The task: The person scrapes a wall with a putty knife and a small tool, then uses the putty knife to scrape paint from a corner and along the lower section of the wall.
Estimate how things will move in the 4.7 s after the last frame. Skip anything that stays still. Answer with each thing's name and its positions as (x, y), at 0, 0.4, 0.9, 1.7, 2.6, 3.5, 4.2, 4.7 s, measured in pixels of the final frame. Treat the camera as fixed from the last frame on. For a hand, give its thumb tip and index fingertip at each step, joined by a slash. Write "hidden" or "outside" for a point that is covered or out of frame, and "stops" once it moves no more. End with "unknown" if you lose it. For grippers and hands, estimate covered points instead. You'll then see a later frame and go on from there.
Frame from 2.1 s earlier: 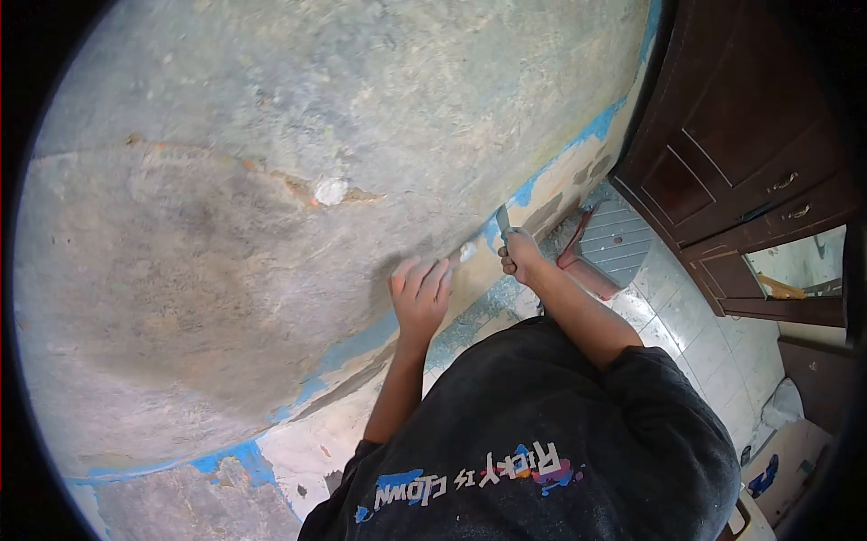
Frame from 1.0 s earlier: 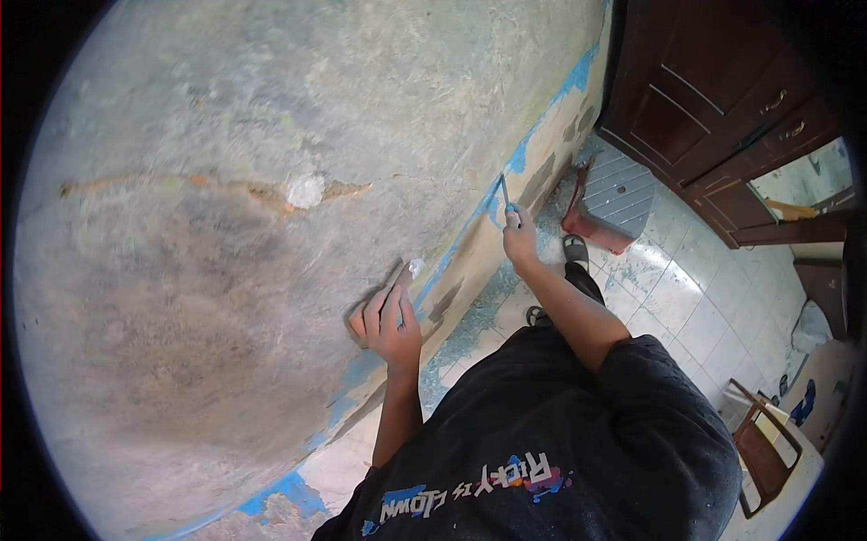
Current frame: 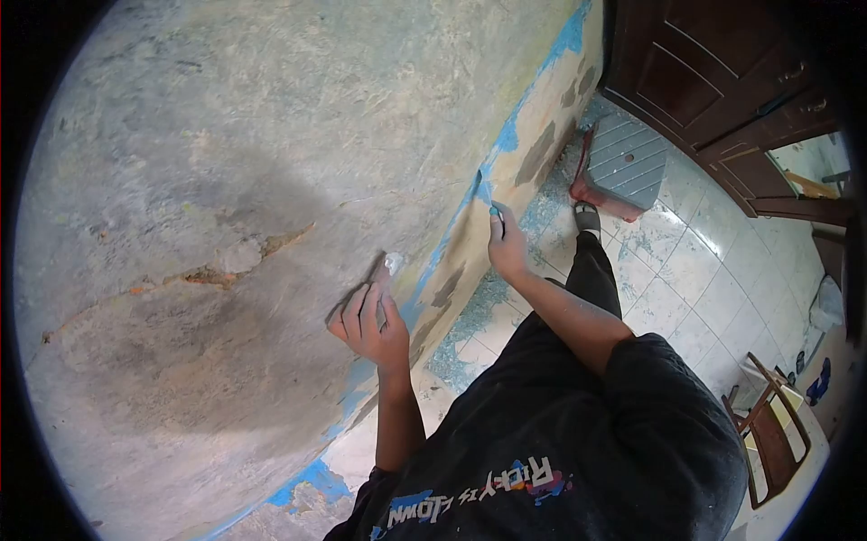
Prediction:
teal-handled putty knife: (492, 206) (493, 201) (502, 183) (507, 177) (499, 192) (503, 182) (498, 196) (501, 184)
left hand: (379, 295)/(377, 287) (382, 289)/(382, 283) (379, 283)/(381, 280) (374, 273)/(376, 277) (375, 267)/(373, 273) stops
right hand: (495, 218)/(495, 205) (497, 213)/(498, 198) (504, 199)/(507, 184) (509, 193)/(510, 177) (503, 208)/(502, 193) (507, 197)/(509, 181) (503, 211)/(504, 194) (505, 200)/(507, 184)

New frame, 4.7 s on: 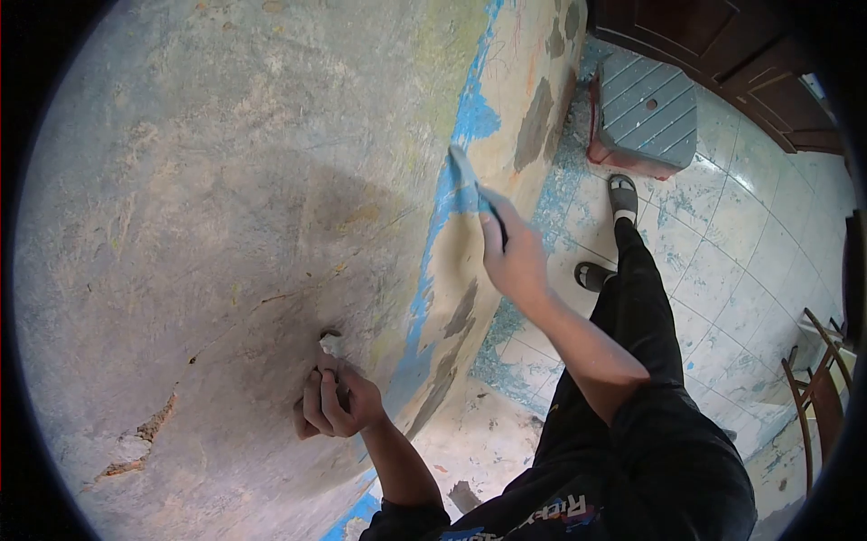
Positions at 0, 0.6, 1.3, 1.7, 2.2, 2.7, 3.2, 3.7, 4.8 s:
teal-handled putty knife: (477, 193) (479, 175) (474, 206) (479, 191) (477, 200) (480, 184) (483, 168) (478, 161) (511, 74)
wooden-handled scraper with white-crusted blade: (331, 368) (331, 369) (328, 367) (329, 367) (326, 367) (327, 368) (327, 367) (330, 363) (255, 289)
left hand: (332, 359)/(325, 372) (330, 358)/(325, 372) (328, 358)/(323, 371) (330, 358)/(324, 373) (327, 359)/(321, 372) (329, 358)/(322, 372) (326, 360)/(326, 371) (333, 363)/(339, 368) (278, 306)/(251, 299)
right hand: (488, 218)/(486, 191) (487, 199)/(486, 175) (487, 216)/(486, 189) (489, 211)/(487, 188) (488, 218)/(487, 195) (487, 214)/(487, 188) (491, 190)/(490, 168) (477, 182)/(482, 146) (513, 68)/(511, 75)

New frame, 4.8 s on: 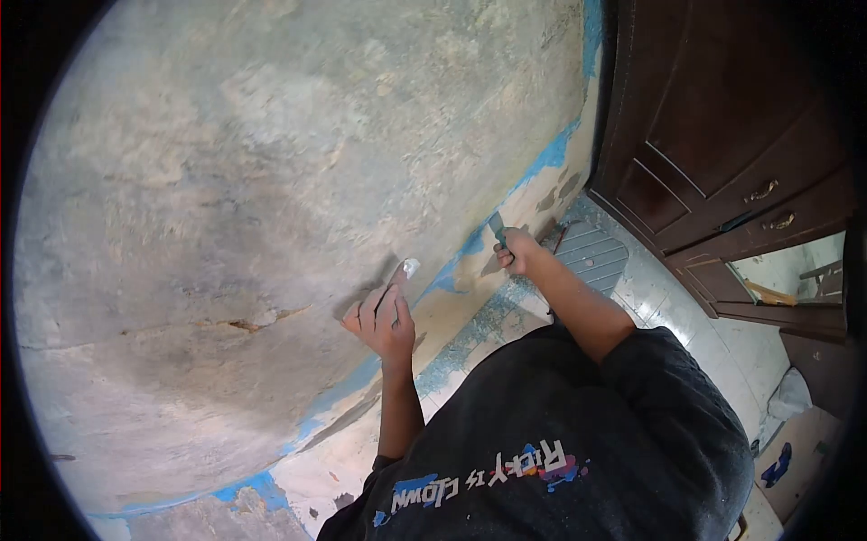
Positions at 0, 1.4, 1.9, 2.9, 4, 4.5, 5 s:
teal-handled putty knife: (500, 234) (501, 231) (504, 228) (502, 230) (501, 232) (503, 235) (518, 244)
wooden-handled scraper with white-crusted blade: (393, 285) (394, 242) (394, 245) (403, 254) (388, 256) (396, 260) (384, 280)
left hand: (394, 294)/(395, 288) (397, 255)/(398, 245) (398, 256)/(395, 246) (410, 264)/(406, 256) (398, 265)/(393, 256) (403, 267)/(394, 259) (391, 287)/(383, 281)
right hand: (503, 231)/(500, 235) (502, 229)/(500, 233) (506, 224)/(504, 230) (501, 225)/(501, 234) (501, 226)/(499, 235) (504, 226)/(503, 236) (516, 237)/(517, 246)

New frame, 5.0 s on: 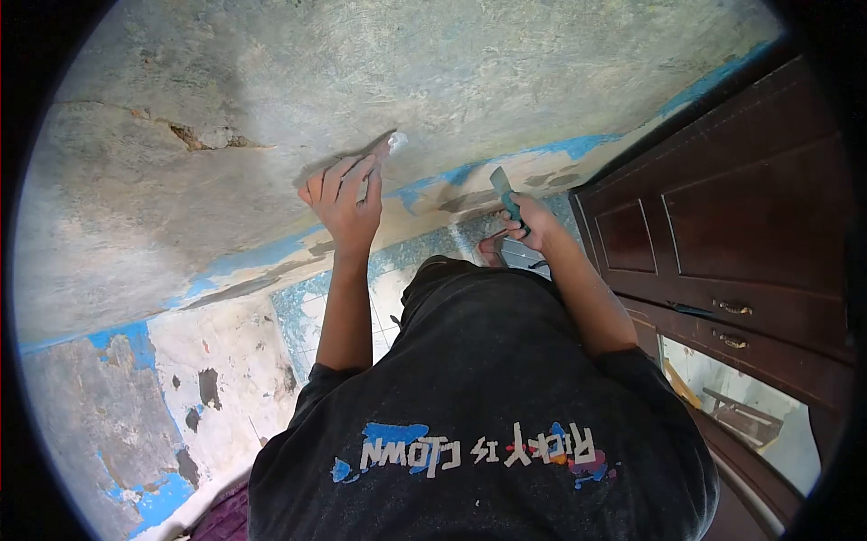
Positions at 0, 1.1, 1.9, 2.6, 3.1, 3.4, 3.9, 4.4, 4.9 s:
teal-handled putty knife: (509, 202) (456, 207) (461, 203) (466, 199) (464, 200) (464, 202) stops
wooden-handled scraper with white-crusted blade: (371, 160) (315, 205) (330, 202) (336, 194) (336, 194) (336, 195) (338, 191) stops
left hand: (373, 171)/(370, 160) (318, 214)/(316, 207) (328, 209)/(334, 202) (333, 201)/(339, 195) (332, 204)/(338, 199) (331, 204)/(337, 197) (337, 199)/(341, 192) (336, 199)/(340, 193) (343, 197)/(346, 192)
right hand: (512, 194)/(508, 202) (460, 209)/(456, 211) (461, 206)/(461, 211) (464, 204)/(465, 209) (464, 203)/(465, 208) (465, 203)/(460, 209) (467, 205)/(464, 210) stops

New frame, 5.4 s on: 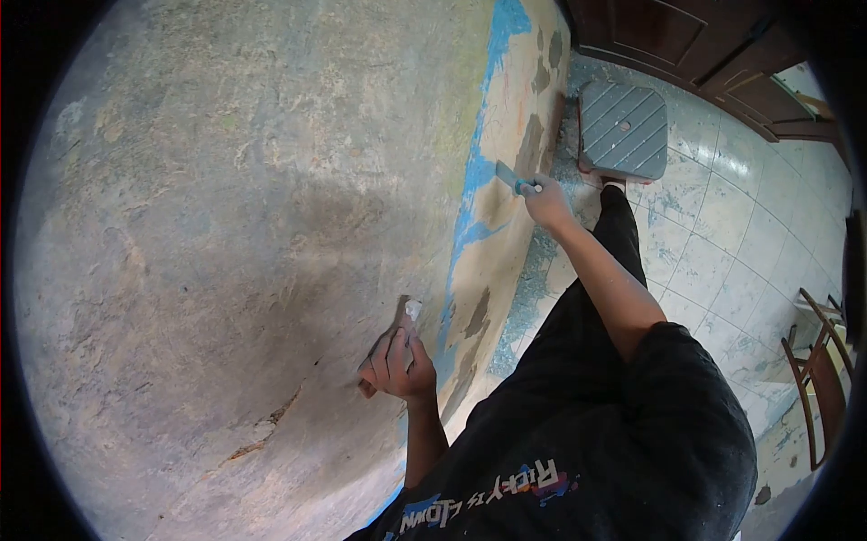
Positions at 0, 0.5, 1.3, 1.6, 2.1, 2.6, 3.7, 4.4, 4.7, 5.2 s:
wooden-handled scraper with white-crusted blade: (401, 331) (402, 331) (402, 330) (402, 329) (402, 331) (400, 328) (420, 299) (424, 290) stops
left hand: (407, 335)/(401, 332) (406, 337)/(401, 333) (405, 329)/(404, 330) (405, 328)/(403, 328) (403, 328)/(403, 331) (406, 325)/(403, 329) (426, 296)/(422, 300) (424, 288)/(433, 297) (421, 287)/(431, 294) (422, 287)/(429, 289)

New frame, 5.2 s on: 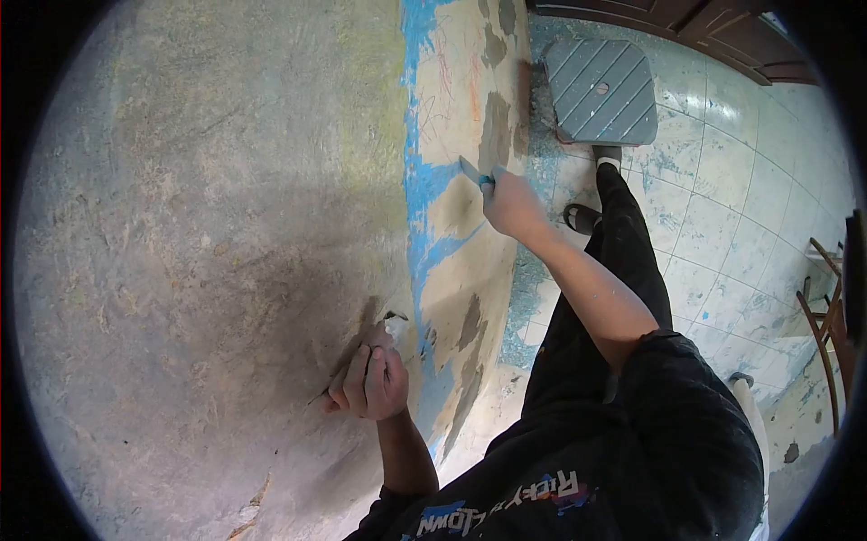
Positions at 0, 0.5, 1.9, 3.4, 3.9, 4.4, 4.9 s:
right hand: (489, 186)/(496, 186) (491, 178)/(498, 179) (492, 175)/(500, 176) (494, 173)/(502, 169) (492, 176)/(500, 174) (492, 167)/(501, 168) (493, 167)/(501, 167)

